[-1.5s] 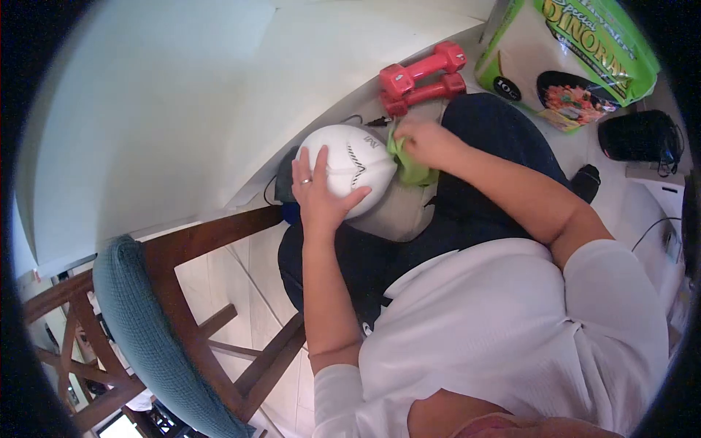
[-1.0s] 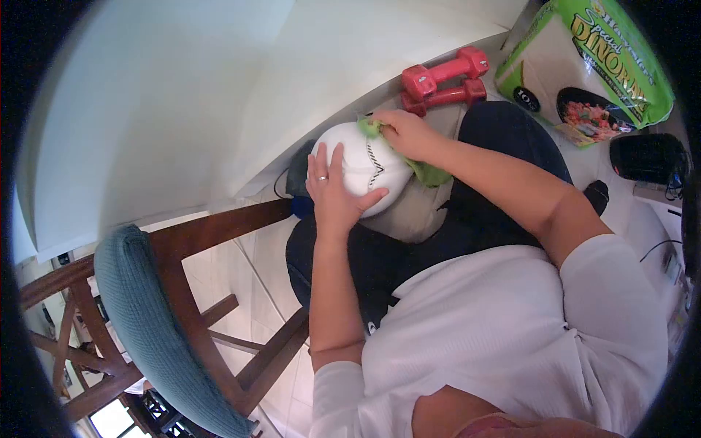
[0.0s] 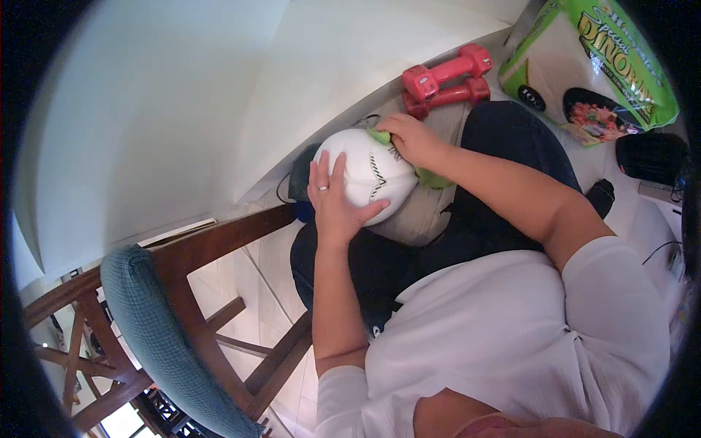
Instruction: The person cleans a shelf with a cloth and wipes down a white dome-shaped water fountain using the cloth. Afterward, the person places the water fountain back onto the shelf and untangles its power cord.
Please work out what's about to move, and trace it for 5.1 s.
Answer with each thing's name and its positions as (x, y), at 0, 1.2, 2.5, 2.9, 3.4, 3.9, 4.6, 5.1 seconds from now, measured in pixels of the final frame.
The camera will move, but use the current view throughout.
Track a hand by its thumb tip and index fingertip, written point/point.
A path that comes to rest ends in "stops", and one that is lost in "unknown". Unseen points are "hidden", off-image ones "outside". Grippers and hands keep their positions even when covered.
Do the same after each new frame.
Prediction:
white dome-shaped water fountain: (365, 176) (358, 180) (360, 180) (365, 183) (363, 183) (359, 189) (377, 184) (376, 180)
green cleaning cloth: (407, 160) (335, 156) (422, 156) (381, 155) (417, 164) (314, 169) (413, 142) (438, 139)
left hand: (382, 205)/(341, 156) (378, 202)/(307, 170) (377, 207)/(312, 169) (380, 202)/(317, 168) (382, 203)/(316, 174) (379, 207)/(305, 177) (393, 205)/(330, 172) (392, 217)/(355, 159)
right hand: (391, 137)/(375, 131) (354, 165)/(334, 163) (369, 121)/(362, 120) (377, 150)/(367, 136) (341, 137)/(338, 135) (312, 167)/(316, 164) (393, 131)/(388, 138) (435, 114)/(431, 109)

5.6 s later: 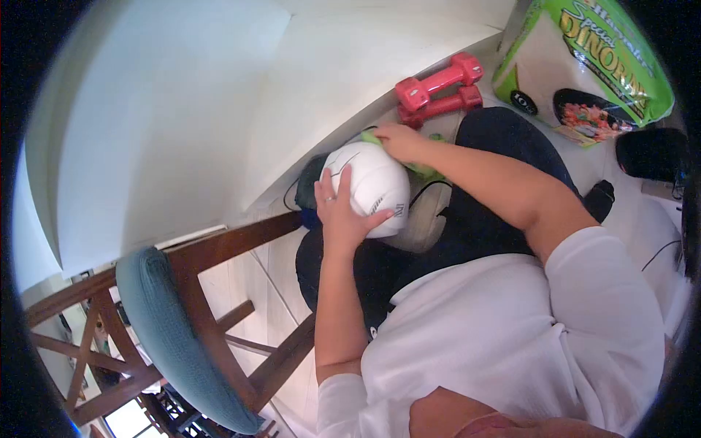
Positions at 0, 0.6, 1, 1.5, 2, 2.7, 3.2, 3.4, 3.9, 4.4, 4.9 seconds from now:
white dome-shaped water fountain: (366, 189) (364, 184) (364, 184) (355, 187) (353, 187) (349, 188) stops
green cleaning cloth: (418, 165) (322, 151) (237, 261) (321, 219) (316, 215) (315, 231) (326, 207) (315, 218) (321, 224) (316, 216) (331, 216)
left hand: (388, 216)/(348, 168) (311, 217)/(292, 177) (238, 264)/(232, 256) (336, 215)/(333, 197) (334, 208)/(338, 192) (307, 228)/(308, 216) (325, 215)/(326, 201) (330, 209)/(329, 194) (334, 225)/(333, 216) (328, 201)/(325, 189) (327, 213)/(324, 204)
right hand: (381, 146)/(372, 139) (310, 127)/(279, 99) (309, 159)/(292, 151) (348, 172)/(325, 167) (350, 174)/(321, 168) (351, 171)/(323, 167) (347, 171)/(322, 165) (342, 178)/(321, 173) (346, 176)/(332, 173) stops

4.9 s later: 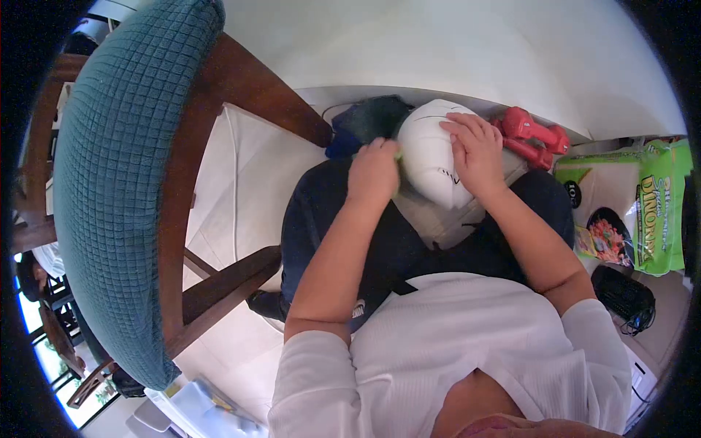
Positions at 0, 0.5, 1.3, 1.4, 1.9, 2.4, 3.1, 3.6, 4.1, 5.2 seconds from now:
white dome-shaped water fountain: (445, 153) (448, 154) (451, 157) (450, 157) (449, 155) (444, 154) (447, 156) (481, 161) (458, 161) (443, 159)
green cleaning cloth: (396, 162) (453, 182) (431, 175) (418, 175) (423, 177) (409, 205) (408, 211) (482, 211) (459, 196) (448, 181)
left hand: (396, 157)/(398, 146) (440, 195)/(453, 180) (423, 183)/(431, 167) (410, 184)/(414, 169) (418, 184)/(424, 172) (408, 186)/(405, 179) (404, 189)/(403, 182) (480, 174)/(481, 168) (465, 158)/(467, 134) (438, 115)/(444, 121)
right hand: (456, 139)/(447, 125) (456, 138)/(447, 126) (457, 140)/(448, 127) (457, 139)/(447, 126) (455, 141)/(448, 127) (456, 139)/(447, 125) (455, 134)/(448, 122) (495, 225)/(505, 186) (467, 214)/(456, 195) (437, 190)/(423, 168)

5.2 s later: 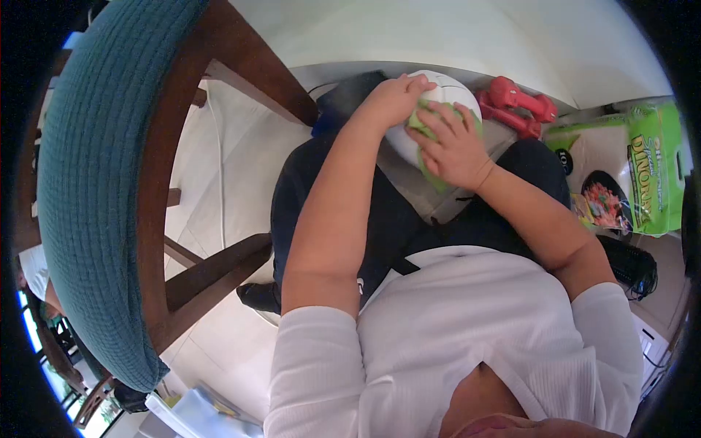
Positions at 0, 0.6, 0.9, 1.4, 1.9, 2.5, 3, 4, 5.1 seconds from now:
white dome-shaped water fountain: (434, 118) (444, 118) (446, 120) (475, 82) (443, 106) (454, 124) stops
green cleaning cloth: (440, 142) (440, 152) (455, 165) (425, 121) (309, 89) (395, 104) (390, 110) (419, 103) (424, 91)
left hand: (425, 78)/(431, 86) (447, 109)/(434, 87) (447, 109)/(434, 86) (437, 139)/(426, 113) (332, 95)/(313, 75) (425, 118)/(425, 101) (404, 115)/(411, 120) (432, 106)/(425, 90) (427, 84)/(413, 79)
right hand: (430, 154)/(414, 130) (402, 176)/(385, 159) (441, 197)/(427, 190) (460, 140)/(439, 107) (422, 158)/(404, 120) (452, 168)/(445, 143) (450, 160)/(445, 135) (451, 159)/(462, 135) (445, 152)/(451, 133)

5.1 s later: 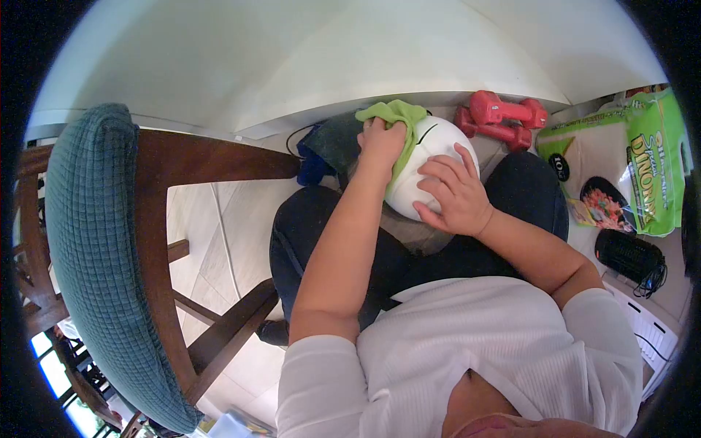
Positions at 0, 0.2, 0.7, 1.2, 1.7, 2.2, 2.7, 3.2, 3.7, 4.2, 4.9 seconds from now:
green cleaning cloth: (399, 129) (391, 126) (368, 162) (426, 136) (370, 182) (355, 173) (370, 180) (368, 174) (364, 160) (405, 133) (404, 134)
left hand: (400, 123)/(387, 116) (392, 124)/(382, 120) (366, 165)/(362, 158) (417, 160)/(404, 130) (383, 183)/(393, 177) (338, 172)/(346, 158) (362, 165)/(373, 149) (356, 164)/(365, 148) (360, 165)/(362, 145) (408, 139)/(396, 124) (411, 155)/(402, 132)
right hand: (422, 203)/(425, 186) (423, 204)/(425, 185) (423, 204)/(428, 184) (428, 205)/(439, 183) (429, 208)/(437, 185) (529, 411)/(499, 421) (531, 420)/(504, 434) outside (481, 281)/(474, 257) (445, 203)/(458, 137) (445, 205)/(455, 138)

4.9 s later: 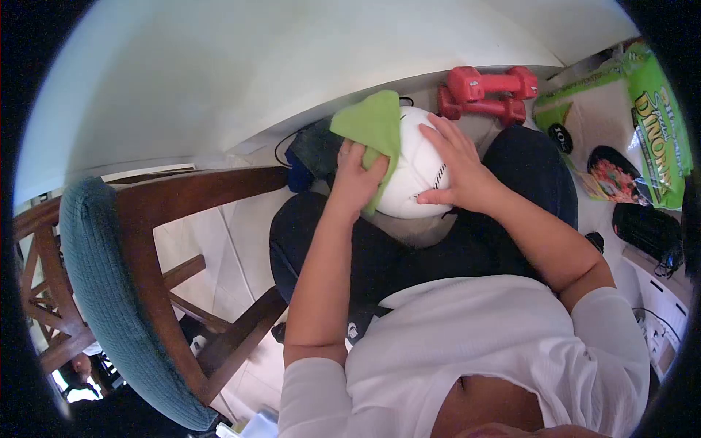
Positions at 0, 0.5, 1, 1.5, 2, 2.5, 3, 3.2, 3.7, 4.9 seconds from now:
white dome-shaped water fountain: (414, 163) (406, 160) (406, 159) (417, 163) (428, 156) (420, 113) (390, 38) (398, 41) (551, 143) (562, 187)
green cleaning cloth: (372, 130) (355, 127) (345, 159) (355, 166) (360, 161) (333, 114) (321, 55) (320, 54) (458, 99) (499, 132)
left hand: (382, 152)/(371, 129) (353, 130)/(361, 128) (345, 162)/(362, 150) (354, 166)/(372, 158) (357, 170)/(353, 158) (326, 122)/(340, 108) (307, 48)/(327, 42) (307, 44)/(325, 41) (464, 119)/(437, 86) (499, 156)/(490, 122)
right hand: (423, 200)/(424, 127) (420, 196)/(424, 126) (423, 191)/(428, 122) (433, 171)/(446, 117) (461, 153)/(470, 118) (462, 115)/(485, 74) outside (431, 4)/outside (634, 205)/(625, 147) (600, 112)/(561, 94)

